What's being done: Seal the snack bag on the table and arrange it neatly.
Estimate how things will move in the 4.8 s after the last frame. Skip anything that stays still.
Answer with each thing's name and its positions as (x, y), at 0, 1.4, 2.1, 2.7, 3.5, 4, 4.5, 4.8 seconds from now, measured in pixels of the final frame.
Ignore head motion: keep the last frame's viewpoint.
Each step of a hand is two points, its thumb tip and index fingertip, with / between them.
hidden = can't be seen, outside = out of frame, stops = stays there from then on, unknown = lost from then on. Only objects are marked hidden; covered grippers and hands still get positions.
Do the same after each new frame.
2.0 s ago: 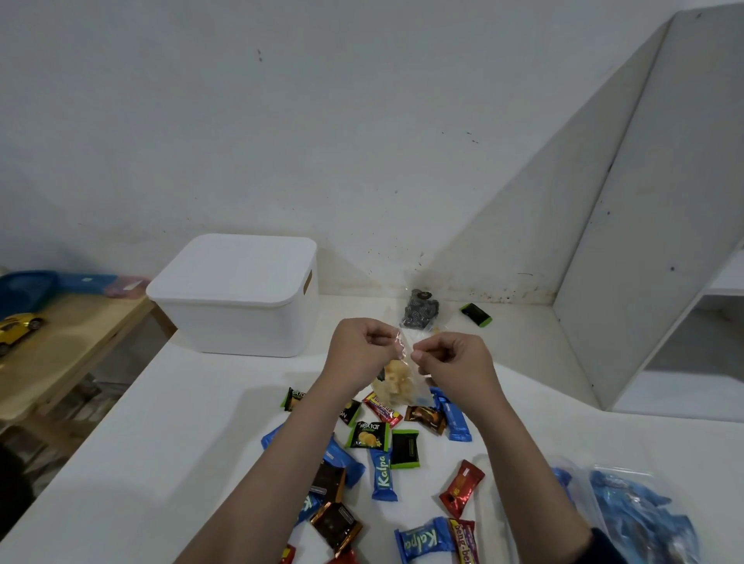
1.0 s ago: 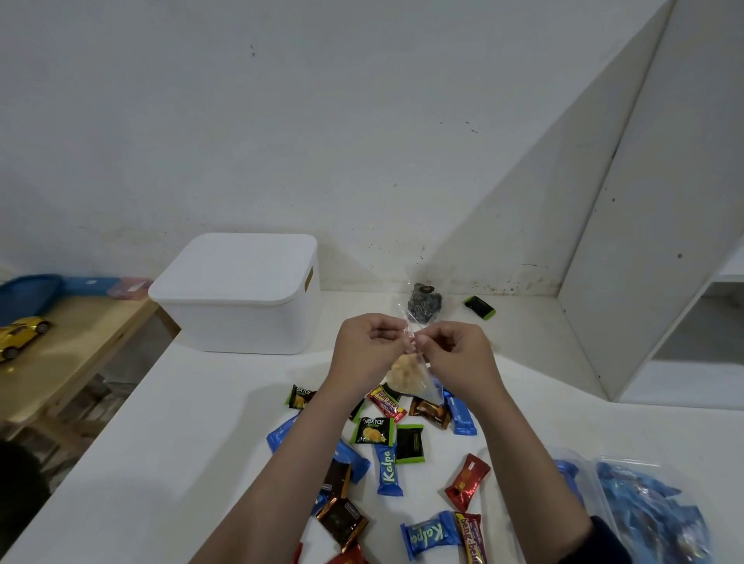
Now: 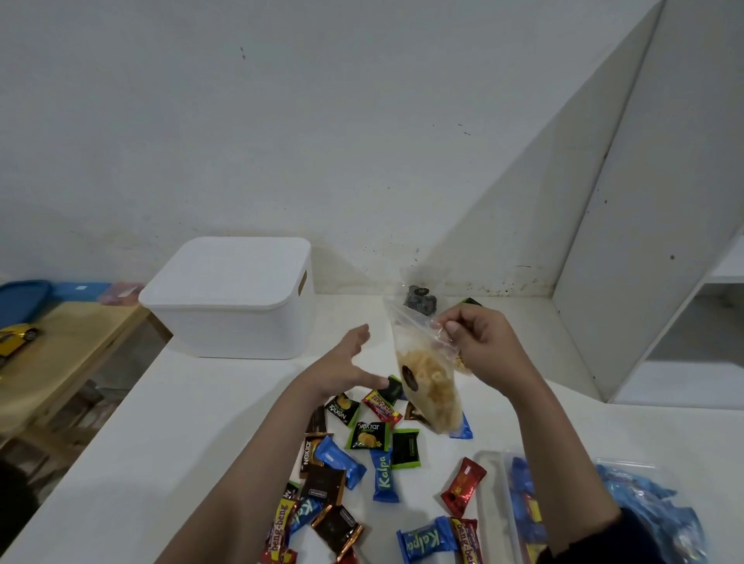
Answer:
clear bag of pale yellow snack sticks: (427, 373) (361, 324) (361, 334) stops
clear bag of golden-brown snack bites: (462, 366) (462, 366) (459, 362) (453, 305) (432, 332) (443, 336) (435, 340) (438, 358)
left hand: (389, 383)/(370, 327) (357, 330)/(337, 322) (425, 345)/(420, 342) (426, 259)/(428, 256) (396, 273)/(397, 280) (422, 276)/(427, 282) (420, 286)/(424, 293) (440, 299)/(440, 297)
right hand: (450, 323)/(433, 328) (388, 347)/(388, 335) (457, 328)/(459, 321) (484, 264)/(479, 269) (475, 269)/(468, 276) (482, 270)/(473, 277) (461, 279)/(453, 286) (463, 293)/(456, 299)

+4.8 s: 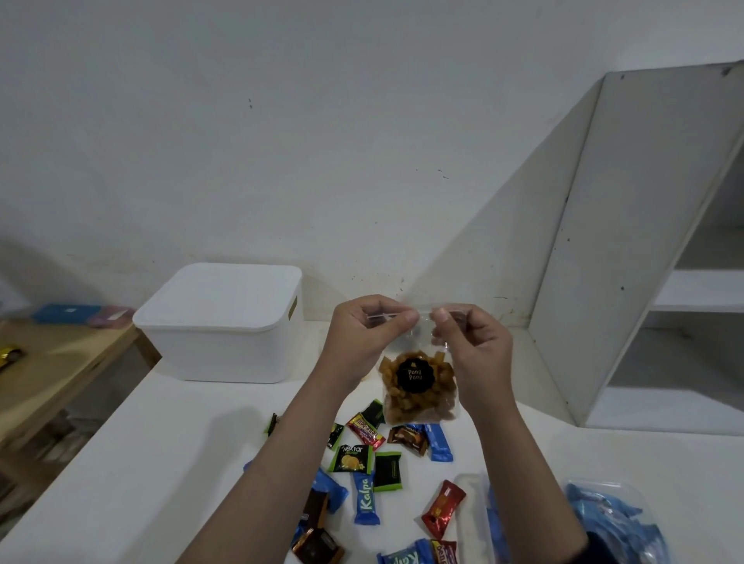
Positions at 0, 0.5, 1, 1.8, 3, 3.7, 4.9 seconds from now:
clear bag of golden-brown snack bites: (417, 374) (420, 370) (420, 364) (427, 368) (407, 373) (413, 378) (406, 398)
left hand: (416, 315)/(416, 313) (422, 314)/(422, 316) (425, 317)/(424, 319) (407, 324)/(406, 327) (404, 318)/(402, 331) (403, 330)/(396, 344) (399, 364)/(401, 362)
right hand: (437, 311)/(430, 315) (429, 315)/(425, 316) (429, 319)/(422, 318) (448, 323)/(437, 327) (437, 340)/(439, 321) (425, 356)/(415, 353) (427, 366)/(422, 358)

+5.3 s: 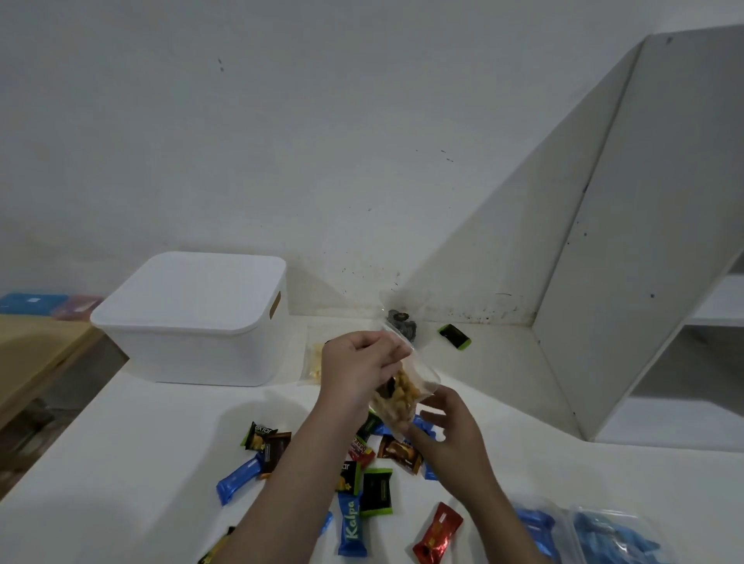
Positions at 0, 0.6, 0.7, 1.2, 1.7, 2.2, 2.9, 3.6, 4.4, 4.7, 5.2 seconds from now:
clear bag of golden-brown snack bites: (402, 388) (423, 379) (433, 377) (454, 379) (452, 390) stops
clear bag of dark chocolate snacks: (402, 322) (402, 322) (402, 322) (402, 322) (405, 323) (416, 328) (429, 390) (428, 400) (407, 424) stops
left hand: (395, 338)/(397, 338) (412, 398)/(405, 387) (421, 393)/(415, 381) (437, 377)/(429, 370) (395, 330)/(378, 320) (396, 308)/(395, 329) (386, 305)/(393, 314) (390, 311)/(398, 322) (409, 341)/(414, 343) (407, 336)/(408, 336) (417, 336)/(416, 337)
right hand: (399, 424)/(416, 386) (446, 394)/(445, 391) (456, 389)/(454, 387) (468, 376)/(477, 373) (417, 330)/(425, 327) (439, 312)/(435, 312) (467, 318)/(462, 322) (477, 323)/(475, 331) (445, 345)/(450, 346) (432, 351)/(436, 346) (425, 351)/(449, 347)

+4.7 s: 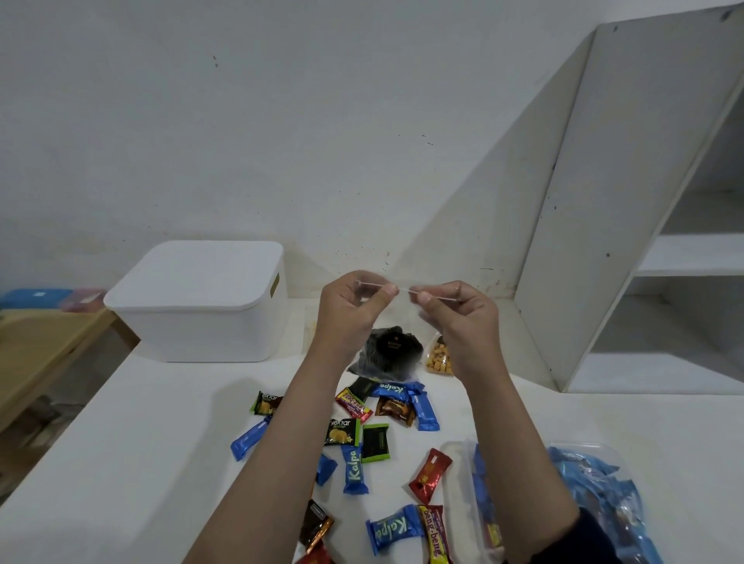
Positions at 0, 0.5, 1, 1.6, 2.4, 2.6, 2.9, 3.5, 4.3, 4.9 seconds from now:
clear bag of dark chocolate snacks: (391, 347) (392, 349) (398, 349) (372, 355) (344, 360) (352, 368) (366, 387) (380, 384) (384, 365) (401, 341)
left hand: (395, 287)/(395, 287) (403, 286)/(402, 286) (400, 295)/(400, 294) (345, 276)/(364, 283) (334, 284)/(354, 311) (343, 296)/(361, 322) (352, 301)/(357, 309) (385, 352)/(384, 345) (380, 315)/(377, 308) (384, 358)/(377, 353)
right hand: (416, 297)/(419, 293) (410, 297)/(429, 292) (418, 298)/(447, 287) (399, 303)/(399, 288) (381, 326)/(376, 322) (377, 340)/(373, 342) (378, 348)/(376, 354) (394, 357)/(389, 359) (395, 369)/(404, 352) (419, 332)/(423, 338)

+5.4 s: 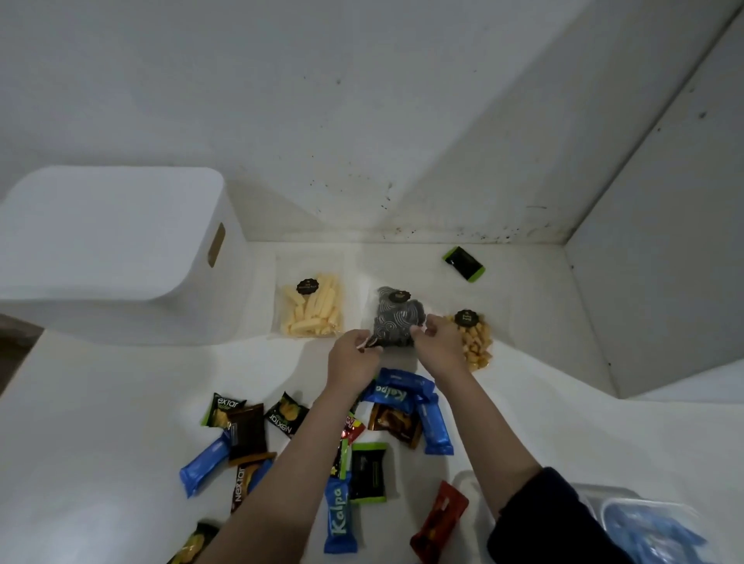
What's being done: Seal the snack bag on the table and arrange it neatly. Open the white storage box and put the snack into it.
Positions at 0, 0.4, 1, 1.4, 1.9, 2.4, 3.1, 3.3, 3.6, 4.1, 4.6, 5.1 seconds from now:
white storage box lid: (105, 231) (105, 231) (105, 231) (105, 231) (116, 231) (129, 206) (142, 203) (146, 200) (148, 193) (107, 288) (102, 443) (120, 477)
left hand: (379, 347)/(369, 332) (366, 349)/(348, 327) (71, 364)/(64, 341) outside outside outside outside outside outside/(6, 263) outside outside outside
right hand: (415, 326)/(409, 325) (389, 341)/(403, 322) (187, 350)/(211, 332) (139, 302)/(139, 306) (169, 290)/(163, 287) (169, 291)/(167, 281) (161, 296)/(158, 283) (162, 294)/(160, 282) (136, 274)/(142, 271) (25, 441)/(68, 383) outside outside

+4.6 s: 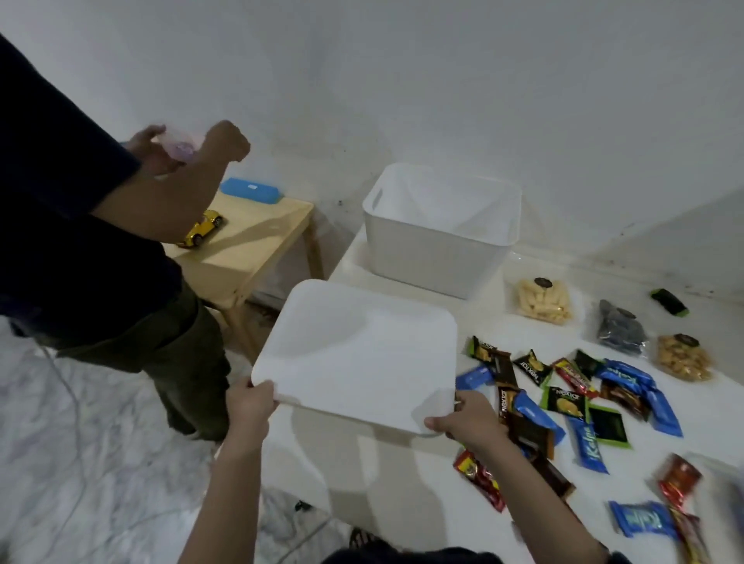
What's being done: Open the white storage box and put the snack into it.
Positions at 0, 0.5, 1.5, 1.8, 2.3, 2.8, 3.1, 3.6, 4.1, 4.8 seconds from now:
clear bag of pale yellow snack sticks: (542, 295) (542, 295) (542, 295) (542, 295) (548, 291) (544, 294) (553, 293) (609, 248) (504, 165) (474, 244)
clear bag of golden-brown snack bites: (685, 354) (685, 354) (685, 354) (685, 354) (685, 351) (641, 317) (622, 321) (707, 292) (621, 208) (589, 235)
clear bag of dark chocolate snacks: (622, 326) (622, 326) (622, 326) (622, 326) (622, 326) (622, 326) (600, 319) (673, 287) (590, 199) (561, 227)
white storage box lid: (359, 354) (351, 387) (318, 379) (318, 379) hidden hidden hidden hidden hidden hidden
left hand: (270, 387)/(267, 378) (301, 415)/(272, 409) (527, 377)/(505, 361) (552, 329)/(522, 311) (543, 290)/(509, 288) (545, 297)/(511, 292) (552, 300)/(522, 288) (593, 262)/(579, 241) (481, 179)/(479, 157) (464, 241)/(468, 225)
right hand: (425, 426)/(434, 409) (401, 460)/(427, 433) (596, 423)/(602, 416) (652, 381)/(662, 375) (695, 352)/(704, 363) (644, 317)/(651, 324) (625, 326)/(635, 331) (698, 299)/(724, 285) (605, 214)/(632, 202) (576, 241)/(594, 233)

